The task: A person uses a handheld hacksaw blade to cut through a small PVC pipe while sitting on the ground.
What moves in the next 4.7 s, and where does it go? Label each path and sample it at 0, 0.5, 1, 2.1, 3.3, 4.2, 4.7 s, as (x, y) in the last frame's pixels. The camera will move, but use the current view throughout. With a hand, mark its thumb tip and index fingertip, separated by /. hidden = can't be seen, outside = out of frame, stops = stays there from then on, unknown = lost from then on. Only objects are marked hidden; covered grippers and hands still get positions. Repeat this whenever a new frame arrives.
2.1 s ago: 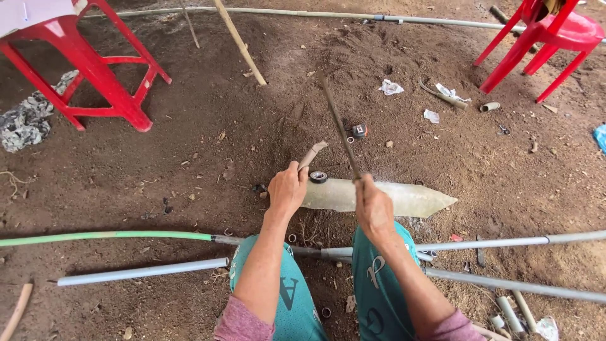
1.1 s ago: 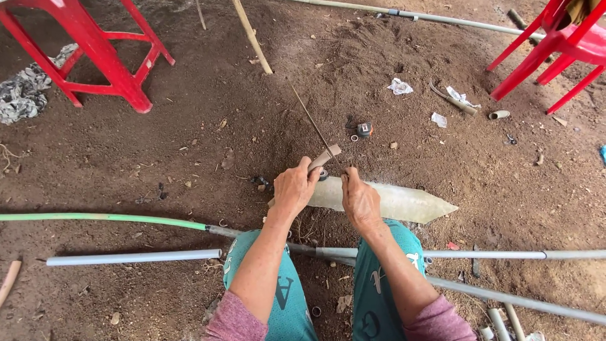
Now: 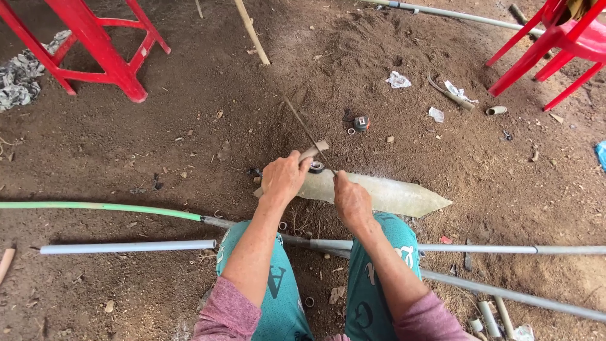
short beige PVC pipe: (295, 165) (293, 166) (290, 164) (273, 165) (285, 166) (294, 189) (278, 225)
hacksaw blade: (310, 135) (310, 136) (305, 135) (292, 148) (303, 141) (300, 168) (321, 164)
left hand: (307, 158)/(298, 166) (307, 161)/(297, 167) (302, 161)/(292, 166) (287, 163)/(272, 168) (296, 164)/(287, 169) (297, 188)/(293, 193) (280, 214)/(286, 198)
right hand: (337, 178)/(338, 184) (335, 179)/(337, 185) (333, 180)/(334, 187) (324, 192)/(326, 198) (331, 186)/(333, 193) (336, 197)/(335, 198) (338, 204)/(337, 208)

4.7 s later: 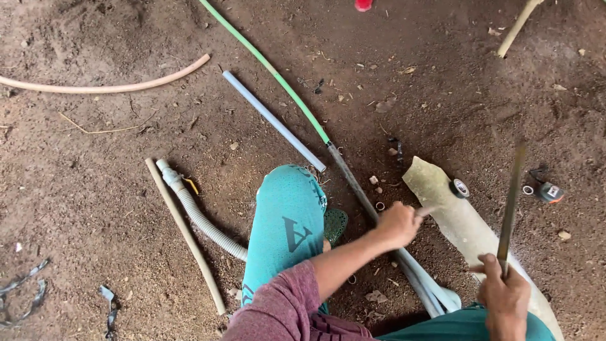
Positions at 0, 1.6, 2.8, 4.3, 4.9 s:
short beige PVC pipe: (409, 218) (445, 267) (505, 240) (517, 215) (512, 208)
hacksaw blade: (511, 208) (520, 215) outside (576, 191) (552, 205)
left hand: (421, 211)/(438, 204) outside (501, 246)/(524, 219) (534, 221)/(515, 221) (535, 218)/(511, 214)
right hand: (489, 258)/(481, 259) (476, 244)/(477, 254) (546, 228)/(547, 239) (548, 262)/(542, 265) (540, 262)/(532, 267)

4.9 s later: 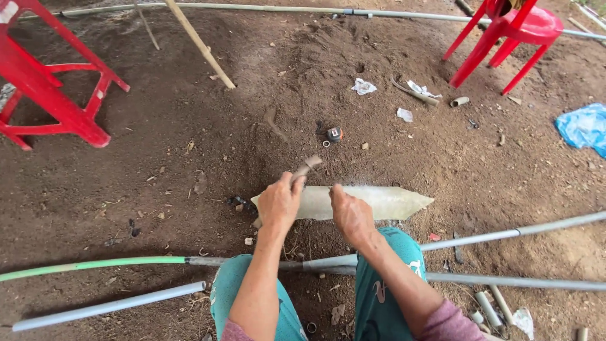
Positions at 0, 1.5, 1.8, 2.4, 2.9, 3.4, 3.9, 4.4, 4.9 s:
short beige PVC pipe: (291, 185) (277, 183) (285, 187) (289, 188) (276, 186) (285, 188) (275, 185) (289, 189) (277, 187)
left hand: (303, 179)/(296, 188) (291, 175)/(281, 184) (299, 181)/(290, 188) (301, 185)/(294, 191) (287, 179)/(281, 187) (297, 183)/(291, 190) (287, 180)/(281, 185) (298, 185)/(292, 192) (290, 182)/(284, 189)
right hand: (335, 193)/(336, 199) (337, 203)/(341, 209) (335, 201)/(336, 207) (337, 199)/(339, 206) (336, 208)/(338, 215) (337, 198)/(339, 206) (338, 207)/(341, 214) (334, 201)/(339, 209) (336, 206)/(338, 215)

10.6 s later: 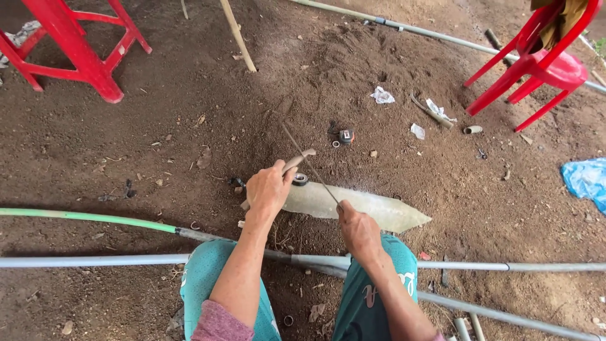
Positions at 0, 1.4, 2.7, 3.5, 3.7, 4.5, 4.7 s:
right hand: (342, 207)/(342, 214) (345, 211)/(343, 219) (347, 204)/(346, 212) (350, 205)/(354, 211) (351, 199)/(355, 204) stops

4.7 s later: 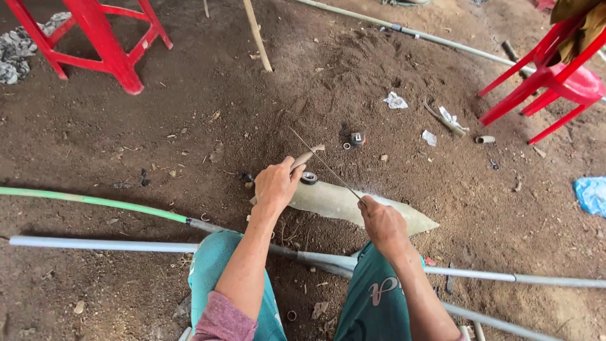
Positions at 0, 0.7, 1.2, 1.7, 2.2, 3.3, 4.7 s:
short beige PVC pipe: (289, 169) (290, 168) (292, 170) (288, 172) (290, 169) (287, 172) (301, 179)
hacksaw blade: (326, 166) (328, 167) (319, 159) (320, 165) (323, 176) (343, 180) (311, 141)
left hand: (300, 168)/(293, 172) (302, 168)/(296, 172) (300, 168)/(295, 172) (298, 172)/(291, 175) (294, 172)/(290, 175) (295, 175)/(286, 179) (312, 177)/(304, 182)
right hand: (360, 205)/(362, 209) (361, 207)/(362, 214) (350, 203)/(351, 211) (351, 205)/(352, 216) (346, 208)/(346, 212) (354, 211)/(356, 206) (337, 190)/(340, 190)

